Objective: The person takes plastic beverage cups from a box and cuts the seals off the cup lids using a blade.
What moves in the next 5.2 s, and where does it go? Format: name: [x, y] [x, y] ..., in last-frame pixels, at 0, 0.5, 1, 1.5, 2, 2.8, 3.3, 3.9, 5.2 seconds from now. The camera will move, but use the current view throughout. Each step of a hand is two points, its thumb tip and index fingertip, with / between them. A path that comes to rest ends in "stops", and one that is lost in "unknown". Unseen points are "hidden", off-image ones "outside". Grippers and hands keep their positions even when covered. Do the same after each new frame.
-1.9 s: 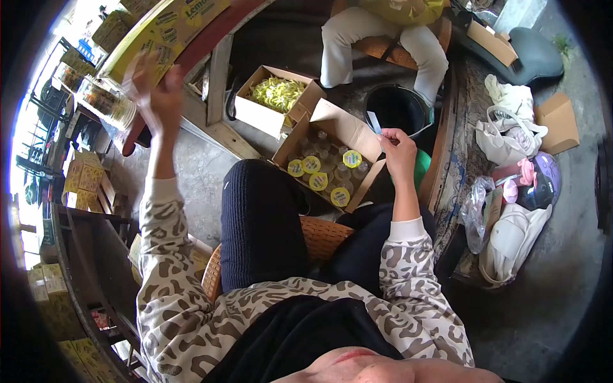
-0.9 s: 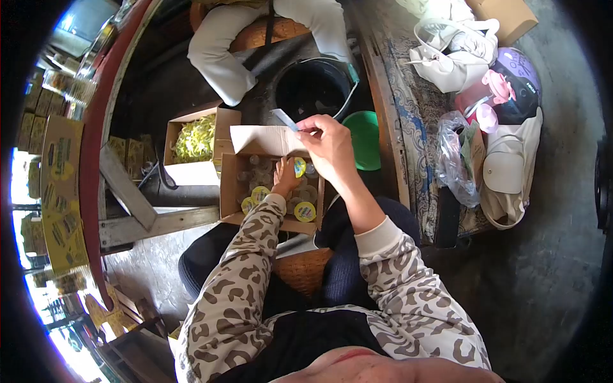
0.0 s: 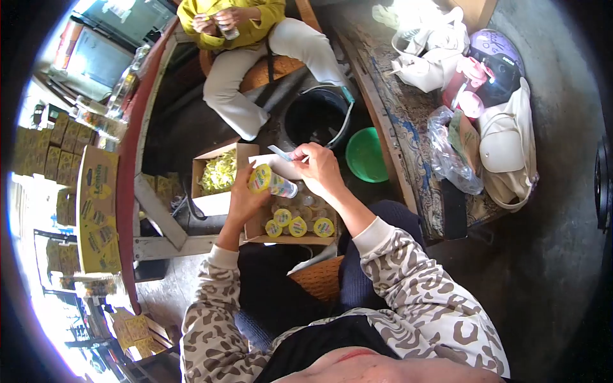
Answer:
small metal blade: [281, 153] [275, 161] [263, 180] hidden hidden [269, 179] [252, 182] [239, 198] [256, 195]
plastic cup with yellow lid: [269, 181] [238, 190] [257, 192] [263, 193] [265, 194] [261, 192] [251, 189] [253, 190] [267, 183]
left hand: [268, 191]/[254, 163] [241, 193]/[227, 174] [274, 198]/[256, 179] [283, 201]/[262, 180] [283, 202]/[262, 181] [280, 200]/[259, 177] [264, 196]/[240, 177] [265, 197]/[235, 179] [277, 194]/[250, 175]
right hand: [291, 164]/[293, 157] [289, 172]/[289, 167] [277, 184]/[265, 184] [276, 191]/[266, 188] [273, 192]/[265, 189] [281, 178]/[272, 178] [270, 182]/[260, 179] [246, 198]/[239, 194] [268, 195]/[262, 192]

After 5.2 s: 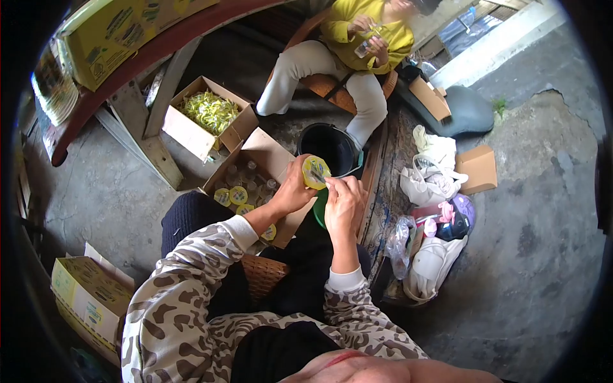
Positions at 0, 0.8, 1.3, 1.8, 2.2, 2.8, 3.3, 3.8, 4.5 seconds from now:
small metal blade: [319, 177] [383, 170] [378, 165] [379, 168] [380, 167] [380, 167] [374, 168] [355, 167] [335, 169]
plastic cup with yellow lid: [315, 173] [326, 153] [316, 163] [318, 162] [318, 164] [319, 163] [325, 151] [317, 155] [307, 163]
left hand: [315, 188]/[311, 156] [326, 161]/[323, 145] [313, 169]/[312, 154] [312, 164]/[316, 156] [312, 166]/[314, 158] [313, 166]/[316, 156] [322, 150]/[316, 147] [317, 172]/[317, 151] [319, 183]/[311, 159]
right hand: [331, 186]/[329, 181] [386, 181]/[388, 180] [381, 175]/[383, 172] [380, 177]/[383, 175] [382, 178]/[386, 176] [382, 177]/[386, 174] [378, 177]/[380, 175] [361, 176]/[362, 171] [343, 181]/[345, 176]

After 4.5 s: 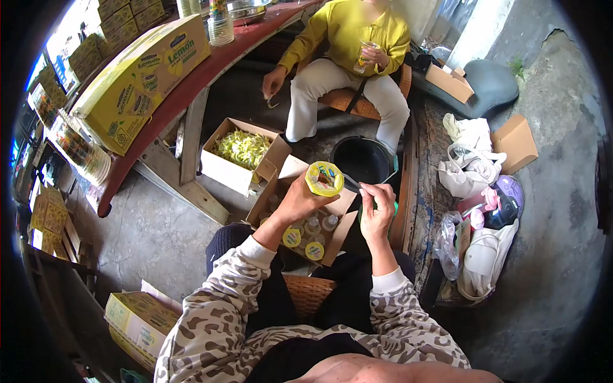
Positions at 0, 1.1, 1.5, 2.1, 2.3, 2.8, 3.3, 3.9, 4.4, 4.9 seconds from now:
small metal blade: [351, 181] [330, 192] [329, 192] [332, 192] [332, 192] [330, 192] [332, 192] [332, 191] [340, 196] [343, 207]
left hand: [338, 197]/[328, 176] [325, 193]/[315, 177] [323, 197]/[314, 176] [321, 196]/[315, 178] [322, 196]/[315, 179] [322, 195]/[314, 178] [321, 196]/[313, 177] [321, 196]/[313, 177] [328, 195]/[319, 176] [333, 204]/[324, 184]
right hand: [362, 190]/[362, 185] [352, 200]/[347, 194] [352, 202]/[345, 196] [349, 202]/[346, 196] [348, 202]/[346, 196] [350, 203]/[345, 196] [348, 202]/[345, 196] [347, 201]/[345, 197] [353, 205]/[351, 199] [357, 218]/[354, 211]

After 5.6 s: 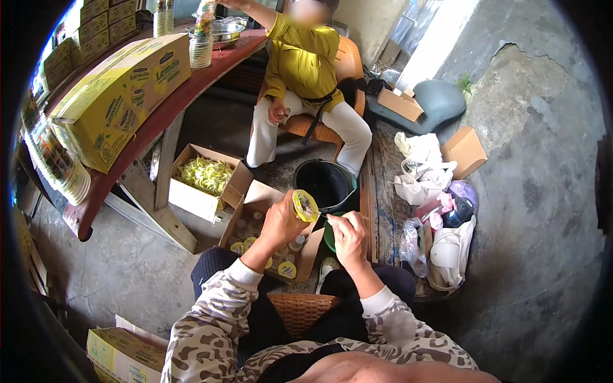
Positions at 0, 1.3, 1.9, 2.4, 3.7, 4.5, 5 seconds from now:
small metal blade: [321, 214] [309, 205] [318, 208] [315, 208] stops
right hand: [334, 224]/[331, 218] [325, 212]/[323, 207] stops

